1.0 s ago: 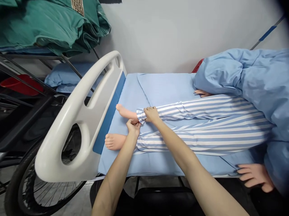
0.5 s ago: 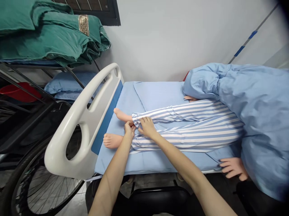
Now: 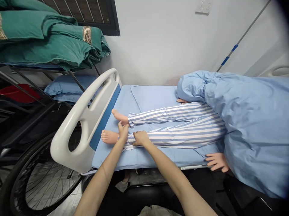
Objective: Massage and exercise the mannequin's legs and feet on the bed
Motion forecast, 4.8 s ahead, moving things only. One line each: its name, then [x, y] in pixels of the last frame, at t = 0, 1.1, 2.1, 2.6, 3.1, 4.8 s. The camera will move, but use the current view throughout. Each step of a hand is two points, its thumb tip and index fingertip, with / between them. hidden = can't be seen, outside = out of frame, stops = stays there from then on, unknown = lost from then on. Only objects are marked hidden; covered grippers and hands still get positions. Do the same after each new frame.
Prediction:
mannequin's left leg in striped pajamas: [168, 137] [169, 139] [172, 139] [171, 141] [171, 141] [171, 143]
left hand: [129, 126]/[124, 121] [119, 152]/[117, 150] [118, 148]/[116, 146] [116, 147]/[116, 144] unknown

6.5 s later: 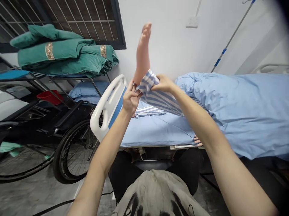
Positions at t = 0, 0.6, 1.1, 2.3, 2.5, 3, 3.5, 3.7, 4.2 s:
mannequin's left leg in striped pajamas: [169, 102] [168, 110] [166, 126] [165, 117] [165, 109] [173, 96] [164, 115] [165, 121] [168, 126]
left hand: [137, 95]/[137, 78] [127, 105]/[127, 98] [129, 129]/[128, 128] [122, 120]/[123, 116] [124, 104]/[127, 96] [136, 83]/[142, 71] [126, 117]/[124, 110] [127, 127]/[126, 121] [131, 135]/[131, 131]
right hand: [150, 88]/[152, 85] [138, 103]/[140, 98] [134, 129]/[136, 124] [134, 118]/[136, 111] [141, 103]/[141, 96] [161, 72]/[159, 75] [135, 112]/[137, 107] [132, 121]/[132, 114] [136, 128]/[136, 123]

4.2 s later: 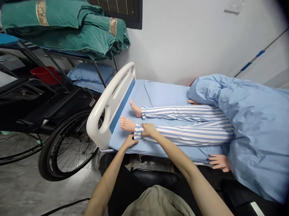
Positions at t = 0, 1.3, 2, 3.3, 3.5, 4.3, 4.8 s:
mannequin's left leg in striped pajamas: [178, 134] [173, 135] stops
left hand: [136, 141]/[136, 136] [131, 137]/[133, 133] [134, 132]/[134, 135] [138, 130]/[138, 127] [138, 128]/[138, 124] [152, 116]/[151, 106] [146, 114]/[148, 108]
right hand: [142, 134]/[143, 127] [165, 153]/[163, 150] [178, 178]/[176, 178] unknown

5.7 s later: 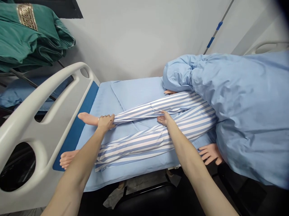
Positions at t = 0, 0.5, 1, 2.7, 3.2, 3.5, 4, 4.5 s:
mannequin's right leg in striped pajamas: [151, 109] [152, 107] [158, 96] [152, 105] [160, 93] [162, 88] [160, 90] [155, 103]
left hand: [114, 125]/[113, 117] [112, 123]/[111, 115] [122, 124]/[119, 119] unknown
right hand: [161, 112]/[160, 114] [165, 107]/[163, 104] [171, 103]/[167, 102] [170, 104]/[166, 101] [178, 102]/[174, 99] [180, 102]/[177, 99] [179, 102]/[174, 100] [171, 103]/[168, 100]

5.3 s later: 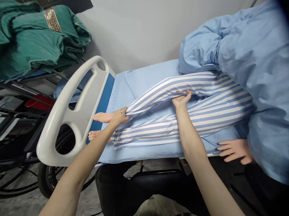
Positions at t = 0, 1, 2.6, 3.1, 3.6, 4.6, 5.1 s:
mannequin's right leg in striped pajamas: [167, 88] [174, 75] [164, 94] [164, 96] stops
left hand: [128, 117]/[128, 112] [141, 115]/[137, 108] [124, 109]/[124, 104] [126, 116]/[127, 107] [133, 131]/[133, 125] [127, 134]/[130, 127] [125, 135]/[128, 127]
right hand: [186, 90]/[182, 87] [194, 88]/[188, 86] [178, 90]/[174, 89] [179, 91]/[175, 90] [179, 95]/[178, 95] [180, 144]/[178, 140] [198, 130]/[194, 125]

